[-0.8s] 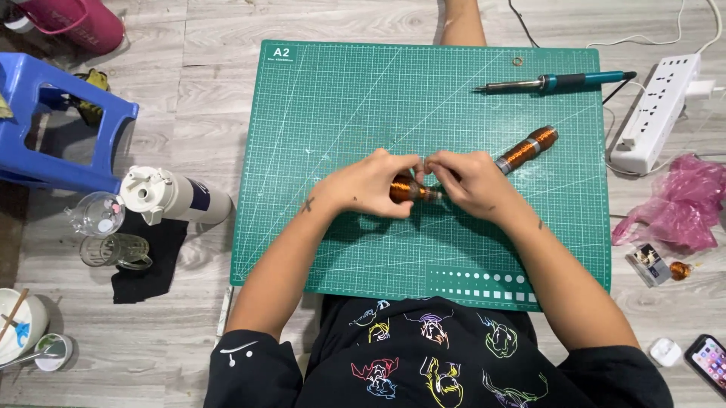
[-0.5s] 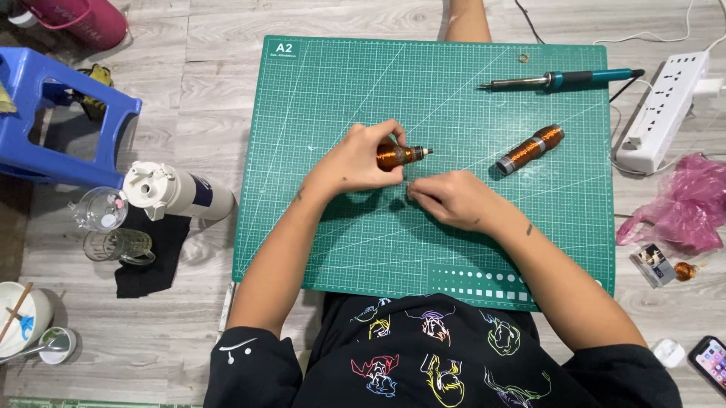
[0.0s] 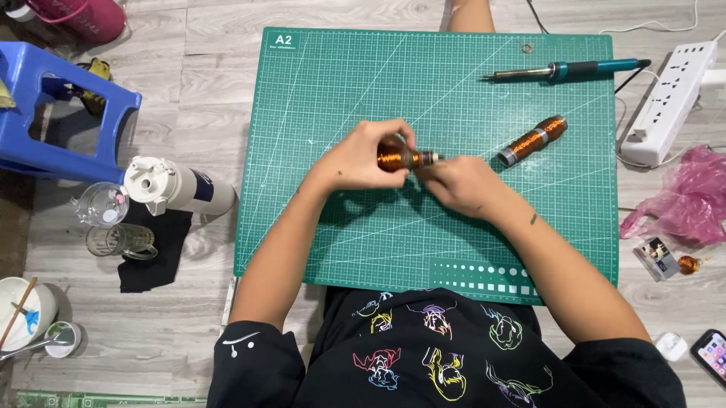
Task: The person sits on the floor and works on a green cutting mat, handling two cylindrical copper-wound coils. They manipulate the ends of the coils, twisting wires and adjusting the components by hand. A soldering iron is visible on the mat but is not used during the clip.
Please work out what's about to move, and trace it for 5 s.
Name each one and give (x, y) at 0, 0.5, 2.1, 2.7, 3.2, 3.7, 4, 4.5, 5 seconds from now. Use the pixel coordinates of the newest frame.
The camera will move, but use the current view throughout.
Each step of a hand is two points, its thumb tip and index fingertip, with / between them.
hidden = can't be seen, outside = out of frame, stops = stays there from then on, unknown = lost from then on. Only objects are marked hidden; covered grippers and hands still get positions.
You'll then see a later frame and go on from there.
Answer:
copper-wound coil with pointed shaft: (403, 159) (412, 176) (401, 157) (397, 145) (407, 166) (406, 152) (414, 171) (399, 149) (410, 165)
left hand: (406, 174)/(411, 150) (408, 192)/(420, 169) (405, 175)/(413, 153) (400, 162)/(408, 138) (407, 180)/(411, 155) (408, 167)/(407, 142) (411, 182)/(418, 161) (402, 163)/(402, 140) (407, 179)/(419, 150)
right hand: (429, 177)/(431, 184) (438, 159)/(435, 166) unknown

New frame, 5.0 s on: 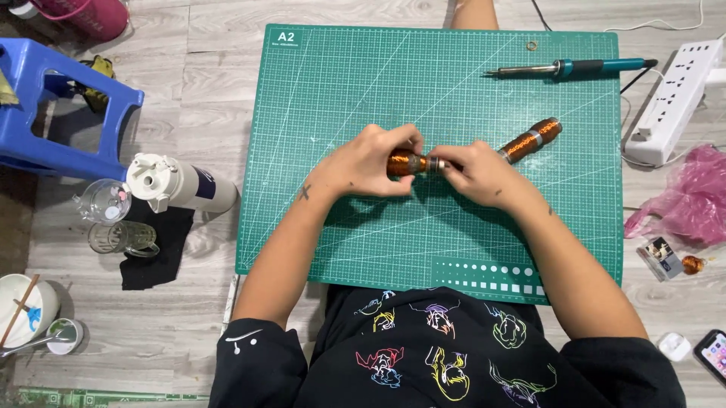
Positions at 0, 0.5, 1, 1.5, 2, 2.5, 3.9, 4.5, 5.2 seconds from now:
copper-wound coil with pointed shaft: (411, 163) (404, 147) (414, 168) (409, 157) (403, 146) (415, 179) (409, 175) (408, 180) (406, 163)
copper-wound coil with grey bands: (529, 142) (523, 148) (521, 146) (521, 146) (521, 146) (521, 146) (516, 151) (506, 158) (510, 156)
left hand: (407, 178)/(419, 148) (405, 162)/(406, 140) (413, 181)/(419, 155) (407, 170)/(411, 149) (405, 162)/(406, 137) (413, 191)/(420, 167) (407, 187)/(415, 165) (404, 191)/(411, 171) (404, 176)/(414, 156)
right hand: (442, 161)/(434, 171) (432, 171)/(434, 183) (443, 155)/(436, 160) (436, 165)/(432, 175) (430, 168)/(426, 173) (440, 152)/(435, 161) (440, 156)/(428, 157) (434, 153)/(429, 160) (433, 153)/(433, 162)

